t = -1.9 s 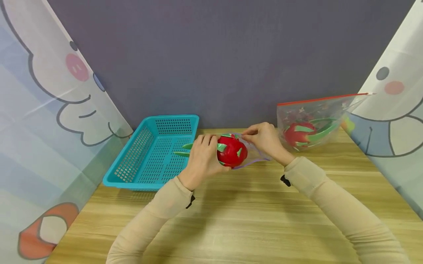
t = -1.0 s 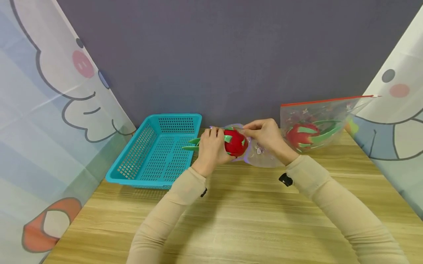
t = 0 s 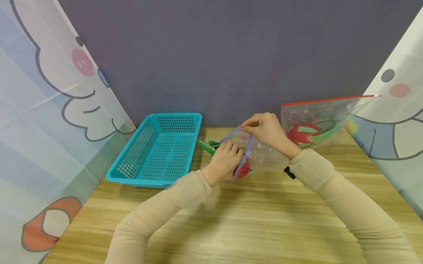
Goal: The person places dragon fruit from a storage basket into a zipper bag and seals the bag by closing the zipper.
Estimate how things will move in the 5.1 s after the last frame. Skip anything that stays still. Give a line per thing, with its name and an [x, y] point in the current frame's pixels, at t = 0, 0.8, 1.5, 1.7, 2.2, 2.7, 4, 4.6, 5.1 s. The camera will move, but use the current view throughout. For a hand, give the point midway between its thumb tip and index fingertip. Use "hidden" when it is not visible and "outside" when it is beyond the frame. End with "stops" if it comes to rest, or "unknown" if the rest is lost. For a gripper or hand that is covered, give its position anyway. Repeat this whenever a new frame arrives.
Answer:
red dragon fruit with green leaves: [241, 166] [239, 163] [241, 159] [241, 160] [255, 155] stops
clear bag with purple zipper: [258, 154] [258, 154] [255, 152] [256, 152] [254, 151] [253, 151] [248, 144] [249, 139] [247, 134]
left hand: [235, 161] [237, 164] [234, 160] [232, 161] [216, 155] [217, 151] [216, 135] [213, 131] [212, 118]
right hand: [243, 129] [248, 128] [248, 126] [249, 125] [250, 125] [253, 123] [266, 157] [271, 141] [283, 115]

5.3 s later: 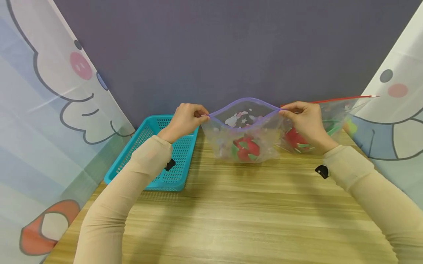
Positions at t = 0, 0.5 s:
left hand: [209, 116] [203, 105]
right hand: [282, 110] [288, 96]

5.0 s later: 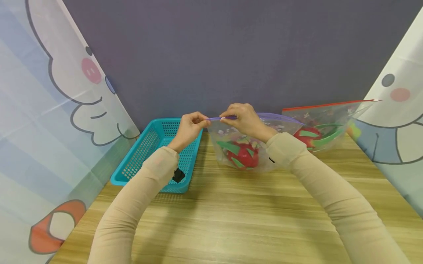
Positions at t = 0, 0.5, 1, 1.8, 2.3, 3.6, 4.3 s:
right hand: [220, 120] [226, 120] [230, 120] [235, 120] [242, 119] [253, 119] [257, 120]

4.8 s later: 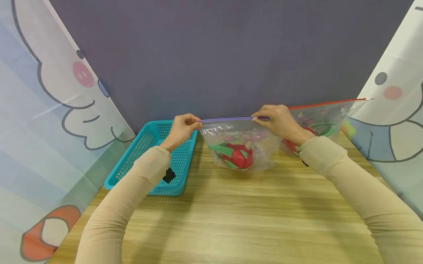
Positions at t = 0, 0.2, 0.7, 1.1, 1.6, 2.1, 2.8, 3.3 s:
right hand: [254, 120] [255, 119] [262, 119] [268, 119] [272, 120] [278, 119] [286, 119] [285, 116]

